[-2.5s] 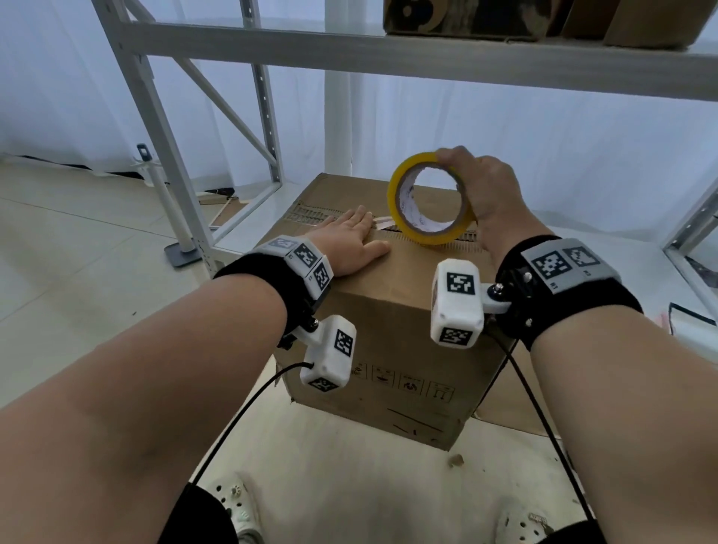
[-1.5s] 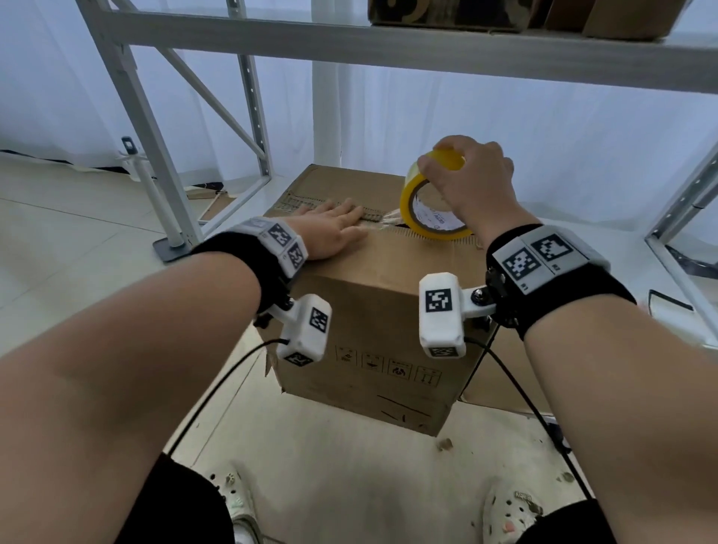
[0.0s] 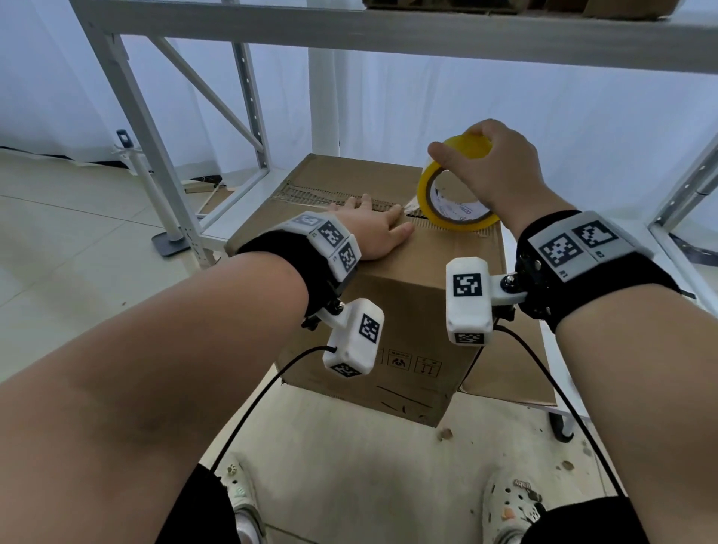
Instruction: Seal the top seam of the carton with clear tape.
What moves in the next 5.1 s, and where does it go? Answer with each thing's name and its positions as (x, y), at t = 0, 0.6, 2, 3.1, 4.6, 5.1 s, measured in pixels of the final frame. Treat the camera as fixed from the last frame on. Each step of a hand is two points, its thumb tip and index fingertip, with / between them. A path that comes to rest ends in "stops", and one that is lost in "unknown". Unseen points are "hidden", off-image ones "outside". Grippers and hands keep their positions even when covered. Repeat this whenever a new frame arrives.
yellow tape roll: (460, 185) (456, 186) (454, 185) (456, 174) (481, 183) (474, 185)
left hand: (409, 228)/(394, 207) (304, 200)/(286, 222) (385, 208)/(385, 210) (410, 228)/(394, 198) (438, 234)/(421, 207) (382, 217)/(370, 197)
right hand: (432, 141)/(466, 133) (431, 144)/(460, 133) (429, 145)/(456, 132) (439, 124)/(473, 134) (457, 142)/(486, 129) (455, 151)/(494, 136)

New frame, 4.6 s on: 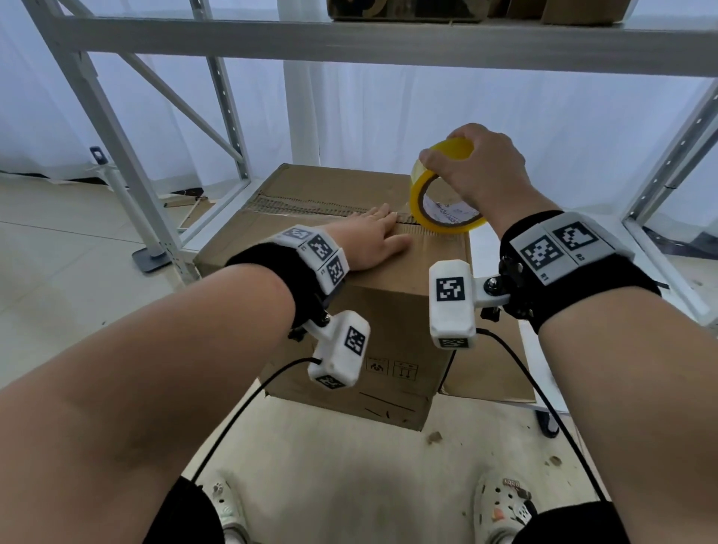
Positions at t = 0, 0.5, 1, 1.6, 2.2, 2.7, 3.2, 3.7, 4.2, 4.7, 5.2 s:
yellow tape roll: (449, 187) (441, 189) (455, 186) (480, 186) (466, 186) (473, 183) (479, 183) (486, 186) (479, 183) (491, 189) (499, 195)
left hand: (410, 239)/(394, 213) (354, 225)/(343, 205) (420, 240)/(401, 206) (417, 241)/(397, 208) (375, 220)/(371, 208) (451, 241)/(429, 208) (434, 240)/(419, 207) (451, 242)/(430, 213) (395, 228)/(393, 206) (426, 235)/(409, 204) (436, 232)/(419, 207)
right hand: (422, 148)/(451, 135) (420, 157)/(458, 141) (445, 134)/(472, 140) (450, 152)/(494, 146) (444, 149)/(475, 129) (449, 144)/(492, 130) (462, 140)/(506, 137) (460, 148)/(511, 135) (452, 149)/(501, 131) (470, 152)/(515, 141) (478, 158)/(522, 148)

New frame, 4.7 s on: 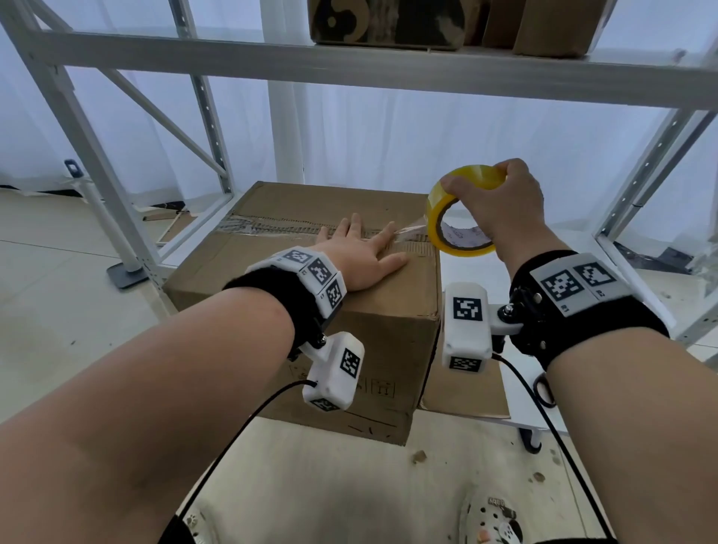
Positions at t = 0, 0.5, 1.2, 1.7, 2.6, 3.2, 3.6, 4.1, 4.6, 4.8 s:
yellow tape roll: (468, 211) (476, 216) (482, 232) (480, 253) (488, 249) stops
left hand: (406, 255)/(389, 224) (415, 252)/(400, 226) (423, 254)/(405, 227) (431, 253)/(426, 234) (297, 239)/(294, 226) (300, 237)/(313, 234) (359, 244)/(360, 229) (267, 228)/(264, 215) (281, 233)/(267, 217) (258, 243)/(229, 227)
right hand: (447, 175)/(490, 165) (455, 181)/(497, 172) (469, 190)/(505, 189) (476, 216)/(500, 220) (417, 236)/(413, 247) (425, 245)/(409, 247) (394, 236)/(389, 240) (393, 236)/(394, 245) (405, 246)/(398, 236) (402, 248)/(402, 236)

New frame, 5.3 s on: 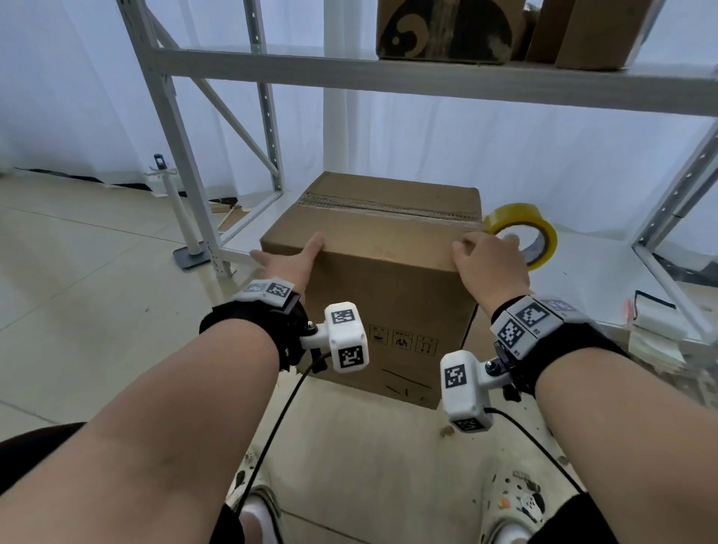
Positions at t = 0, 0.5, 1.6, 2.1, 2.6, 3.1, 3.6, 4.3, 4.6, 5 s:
yellow tape roll: (519, 237) (519, 237) (519, 237) (519, 237) (519, 237) (436, 257) (426, 281) (425, 285) (422, 286) (423, 291)
large brown cardboard carton: (376, 278) (379, 260) (390, 241) (388, 237) (415, 248) (416, 237) stops
left hand: (322, 232)/(249, 248) (340, 171)/(283, 162) (368, 193)/(331, 189) (387, 202)/(354, 199) (400, 219)/(385, 206) (409, 211)/(420, 204) (413, 219)/(419, 218) (425, 237)/(430, 209) (424, 237)/(429, 210) (425, 245)/(427, 209)
right hand: (460, 240)/(466, 237) (455, 248)/(463, 259) (454, 191)/(465, 194) (446, 199)/(450, 205) (478, 224)/(493, 216) (437, 221)/(438, 233) (422, 248)/(426, 258) (416, 265)/(423, 276) (411, 265)/(421, 277) (416, 282)/(424, 296)

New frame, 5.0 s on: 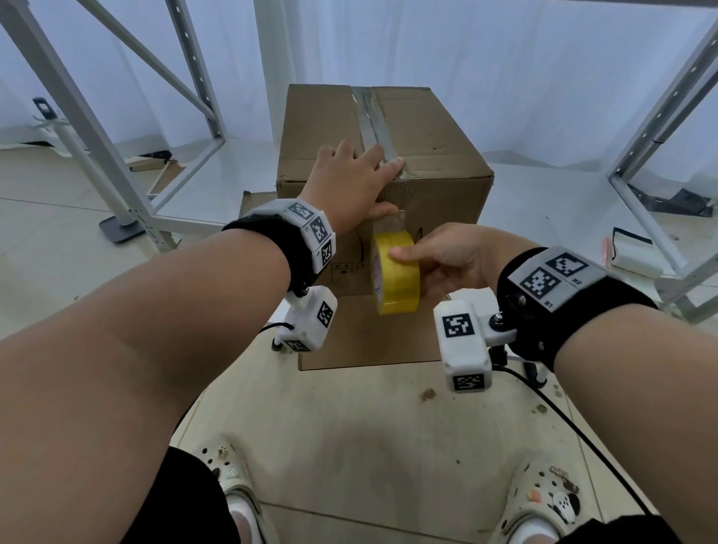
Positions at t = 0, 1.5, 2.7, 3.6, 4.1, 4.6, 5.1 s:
black-handled scissors: (567, 314) (567, 314) (567, 314) (543, 280) (473, 138) (437, 148) (395, 184)
left hand: (394, 205)/(395, 155) (395, 197)/(395, 156) (456, 210)/(444, 169) (536, 240)/(531, 233) (390, 192)/(378, 159) (349, 192)/(332, 157) (374, 207)/(346, 194)
right hand: (386, 256)/(396, 270) (383, 249)/(393, 263) (551, 258)/(545, 270) (538, 289)/(558, 283) (467, 176)/(476, 155) (431, 187)/(460, 155) (398, 223)/(403, 186)

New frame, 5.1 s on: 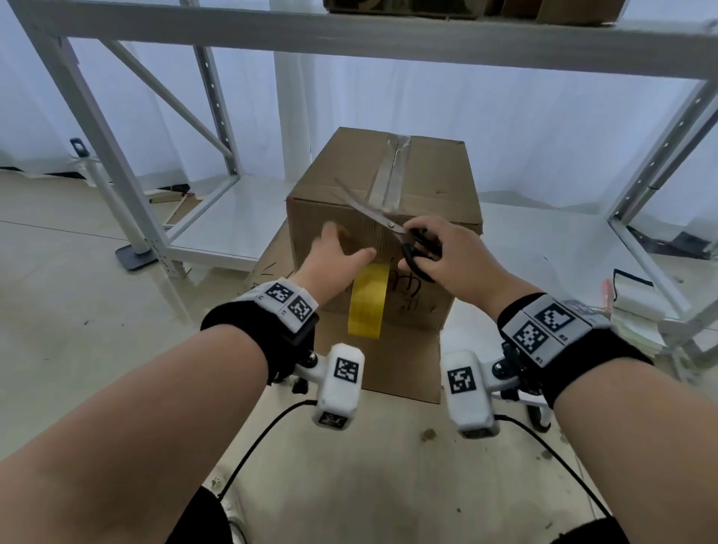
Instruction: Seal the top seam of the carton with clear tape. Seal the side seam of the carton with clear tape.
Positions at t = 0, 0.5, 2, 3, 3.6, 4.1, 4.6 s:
yellow tape roll: (368, 299) (363, 301) (361, 312) (360, 322) (466, 353) (516, 294) (522, 296)
black-handled scissors: (394, 228) (410, 248) (416, 279) (417, 285) (571, 352) (573, 359) (567, 358)
left hand: (374, 247)/(349, 234) (371, 253)/(364, 256) (367, 265)/(365, 269) (372, 276)/(365, 280) (490, 331)/(475, 303) (528, 310)/(556, 287) (528, 312)/(550, 286)
right hand: (396, 264)/(401, 229) (417, 279)/(415, 251) (413, 293)/(420, 285) (418, 306)/(421, 293) (546, 366)/(579, 374) (571, 368)/(593, 378) (560, 338)/(570, 345)

